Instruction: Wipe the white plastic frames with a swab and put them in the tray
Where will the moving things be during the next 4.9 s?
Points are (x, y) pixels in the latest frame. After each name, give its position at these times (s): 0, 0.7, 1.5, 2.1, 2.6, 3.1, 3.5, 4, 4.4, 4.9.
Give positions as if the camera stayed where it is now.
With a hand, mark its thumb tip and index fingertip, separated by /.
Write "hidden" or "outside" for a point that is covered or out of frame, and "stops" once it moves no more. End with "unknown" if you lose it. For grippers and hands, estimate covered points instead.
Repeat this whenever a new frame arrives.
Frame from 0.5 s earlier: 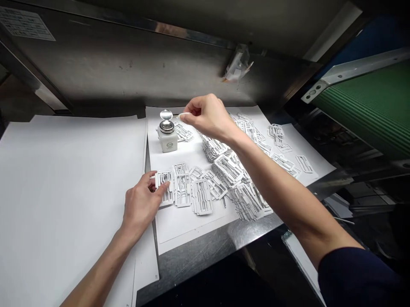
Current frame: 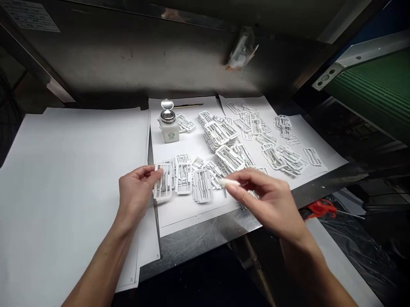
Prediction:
white cotton swab: (228, 182) (204, 199) (196, 194) (192, 230) (189, 227) (186, 228) (186, 239) (187, 237) (186, 228) (188, 226)
white plastic frame: (163, 181) (178, 216) (176, 217) (173, 210) (171, 207) (174, 207) (174, 208) (173, 208) (174, 208) (176, 207)
left hand: (163, 170)/(158, 167) (173, 194)/(192, 196) (173, 195)/(186, 197) (167, 189)/(185, 188) (164, 189)/(182, 185) (167, 189)/(183, 185) (166, 190)/(183, 186) (165, 190)/(182, 185) (166, 190)/(184, 184) (167, 189)/(185, 186)
right hand: (229, 186)/(225, 183) (208, 203)/(204, 201) (195, 197)/(193, 196) (194, 233)/(191, 232) (189, 232)/(185, 230) (186, 230)/(187, 230) (186, 243)/(186, 241) (188, 241)/(187, 237) (187, 233)/(186, 229) (188, 228)/(187, 226)

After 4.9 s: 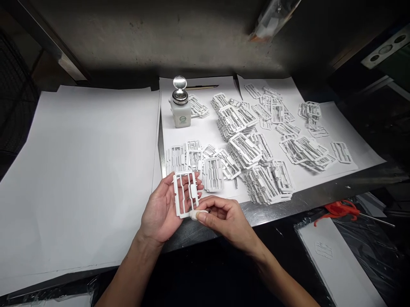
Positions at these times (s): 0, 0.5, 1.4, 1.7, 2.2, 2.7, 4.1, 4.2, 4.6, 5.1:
white cotton swab: (198, 214) (187, 224) (207, 182) (194, 197) (181, 216) (210, 203) (204, 178) (212, 178) (212, 198) (211, 206)
white plastic frame: (186, 194) (185, 194) (183, 203) (181, 200) (182, 196) (171, 193) (177, 193) (176, 194) (173, 193) (169, 191)
white plastic frame: hidden hidden (176, 160) (176, 160) (176, 160) (176, 160) (200, 199) (198, 198) (196, 191) (192, 189)
left hand: (177, 175)/(196, 173) (181, 180)/(189, 174) (177, 181)/(194, 182) (174, 178)/(191, 178) (174, 177)/(195, 177) (163, 171)/(184, 173) (198, 198)/(196, 184) (197, 197)/(196, 182) (193, 188)/(191, 180) (189, 186)/(186, 178)
right hand: (197, 216)/(197, 214) (191, 232)/(183, 225) (205, 184)/(204, 182) (195, 201)/(192, 198) (186, 222)/(182, 220) (211, 207)/(209, 203) (206, 181)/(203, 177) (211, 180)/(210, 178) (212, 201)/(211, 198) (210, 208)/(207, 206)

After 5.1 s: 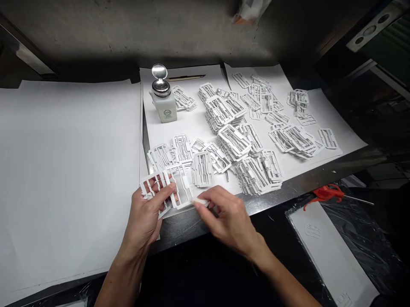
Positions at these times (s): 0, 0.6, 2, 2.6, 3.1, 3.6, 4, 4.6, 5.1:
white cotton swab: (200, 202) (197, 212) (178, 180) (186, 178) (189, 174) (189, 191) (181, 213) (191, 200) (190, 195)
white plastic frame: (179, 187) (189, 188) (176, 205) (176, 207) (177, 205) (172, 199) (171, 193) (146, 190) (152, 142)
left hand: (176, 183)/(173, 176) (182, 186)/(179, 175) (168, 190)/(178, 188) (173, 193)/(180, 196) (173, 192)/(186, 188) (165, 187)/(180, 175) (164, 186)/(182, 175) (152, 183)/(157, 168) (162, 151)/(157, 144)
right hand: (199, 204)/(196, 202) (195, 205)/(194, 208) (182, 183)/(178, 178) (180, 180)/(178, 180) (189, 176)/(186, 175) (188, 194)/(184, 192) (182, 218)/(175, 213) (193, 203)/(189, 200) (191, 197)/(188, 195)

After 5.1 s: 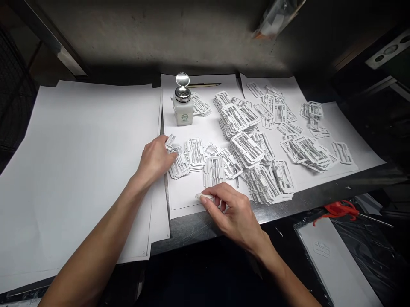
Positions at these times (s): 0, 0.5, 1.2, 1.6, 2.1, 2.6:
white cotton swab: (204, 197) (202, 196) (203, 207) (202, 208) (207, 212) (198, 227)
white plastic frame: (170, 143) (151, 160) (152, 174) (153, 187) stops
white plastic frame: (177, 161) (179, 176) (184, 193) (182, 199) stops
left hand: (178, 152)/(174, 145) (174, 164)/(168, 154) (178, 177)/(170, 167) (178, 186)/(171, 172) (175, 184)/(167, 171) (176, 183)/(169, 171)
right hand: (205, 199)/(202, 197) (202, 201)/(197, 195) (204, 208)/(201, 205) (203, 206)/(200, 205) (209, 213)/(206, 217) (197, 215)/(196, 219)

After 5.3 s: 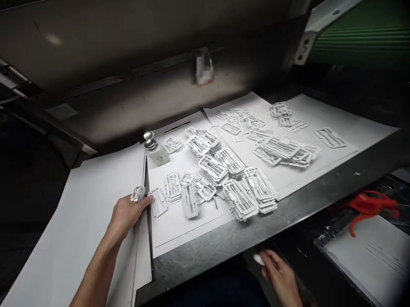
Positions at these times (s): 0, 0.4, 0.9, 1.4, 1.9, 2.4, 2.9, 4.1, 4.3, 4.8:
white cotton swab: (258, 259) (252, 277) (163, 248) (176, 224) (180, 246) (183, 234) (185, 236) (166, 243) (162, 232) (189, 246)
white plastic frame: hidden (154, 207) (155, 228) (162, 232) (160, 228) (159, 228) hidden (168, 237) stops
right hand: (260, 251)/(256, 252) (253, 267)/(252, 264) (169, 242)/(168, 240) (178, 224)/(176, 221) (183, 250)/(180, 247) (184, 239)/(181, 234) (187, 240)/(184, 235) (167, 246)/(165, 244) (165, 237)/(161, 227) (184, 233)/(188, 242)

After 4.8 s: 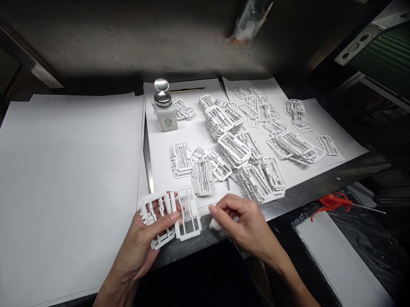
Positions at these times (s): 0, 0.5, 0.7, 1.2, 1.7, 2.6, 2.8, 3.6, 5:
white cotton swab: (215, 224) (207, 229) (204, 231) (181, 195) (189, 212) (182, 228) (200, 221) (219, 225) (216, 204)
white plastic frame: (188, 213) (179, 210) (176, 217) (179, 222) (174, 212) (168, 208) (152, 206) (171, 200) (154, 206)
white plastic frame: hidden hidden hidden (181, 158) (181, 158) (181, 158) (181, 158) (199, 192) (181, 201)
left hand: (181, 210)/(180, 198) (180, 203)/(183, 194) (168, 202)/(182, 195) (173, 204)/(184, 196) (168, 196)/(183, 190) (158, 193)/(174, 187) (150, 189)/(164, 183) (188, 194)/(185, 181) (177, 197)/(173, 189)
right hand: (209, 211)/(212, 220) (185, 241)/(189, 244) (190, 235)/(194, 232) (184, 196)/(181, 195) (191, 218)/(184, 215) (189, 231)/(179, 228) (203, 210)/(203, 221) (214, 202)/(214, 211) (216, 209)/(212, 204)

